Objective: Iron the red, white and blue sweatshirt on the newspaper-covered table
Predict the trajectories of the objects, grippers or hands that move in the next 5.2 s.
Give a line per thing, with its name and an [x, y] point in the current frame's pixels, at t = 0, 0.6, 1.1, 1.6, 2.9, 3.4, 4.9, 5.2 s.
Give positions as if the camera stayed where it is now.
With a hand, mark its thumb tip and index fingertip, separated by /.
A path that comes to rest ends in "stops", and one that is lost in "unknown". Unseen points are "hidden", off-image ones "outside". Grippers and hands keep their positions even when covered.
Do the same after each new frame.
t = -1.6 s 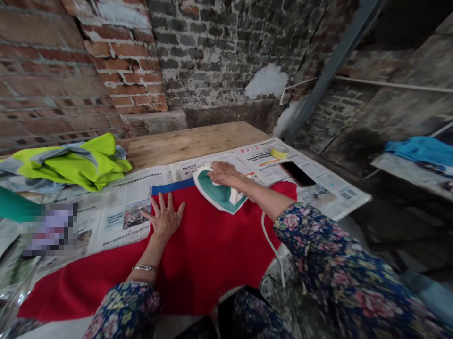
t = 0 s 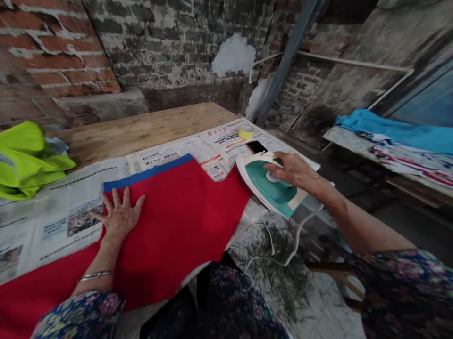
teal and white iron: [274, 183] [285, 177] [264, 205] [236, 266] [227, 243] [173, 254] [211, 244] [205, 242]
left hand: [139, 196]/[127, 189] [141, 195]/[126, 189] [141, 196]/[133, 191] [167, 309]/[172, 286] [174, 298]/[175, 293] [164, 311]/[156, 298] [77, 316]/[85, 291] [160, 287]/[136, 266]
right hand: [263, 167]/[266, 163] [278, 160]/[282, 160] [255, 190]/[253, 180] [227, 257]/[210, 235] [207, 233]/[197, 222] [148, 253]/[139, 234] [190, 233]/[185, 216] [185, 233]/[180, 220]

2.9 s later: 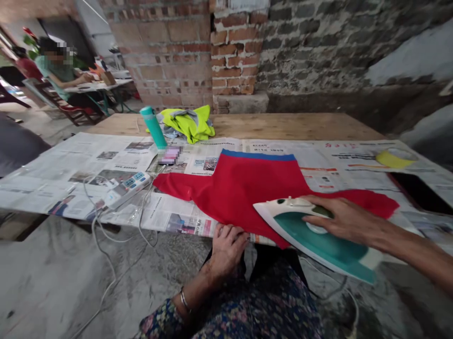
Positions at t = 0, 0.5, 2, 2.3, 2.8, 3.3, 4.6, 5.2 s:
teal and white iron: [319, 235] [264, 209] [296, 227] [292, 220] [257, 186] [211, 193] [184, 189] [243, 189]
left hand: [246, 239]/[249, 236] [237, 239]/[238, 227] [200, 203]/[203, 195] [238, 226]/[230, 202] [247, 246]/[248, 221] [269, 251]/[263, 223] unknown
right hand: [301, 214]/[289, 203] [250, 195]/[245, 182] [281, 205]/[278, 193] [279, 202]/[274, 192] [244, 176]/[242, 168] [200, 185]/[198, 179] [169, 181]/[168, 178] [237, 182]/[230, 175]

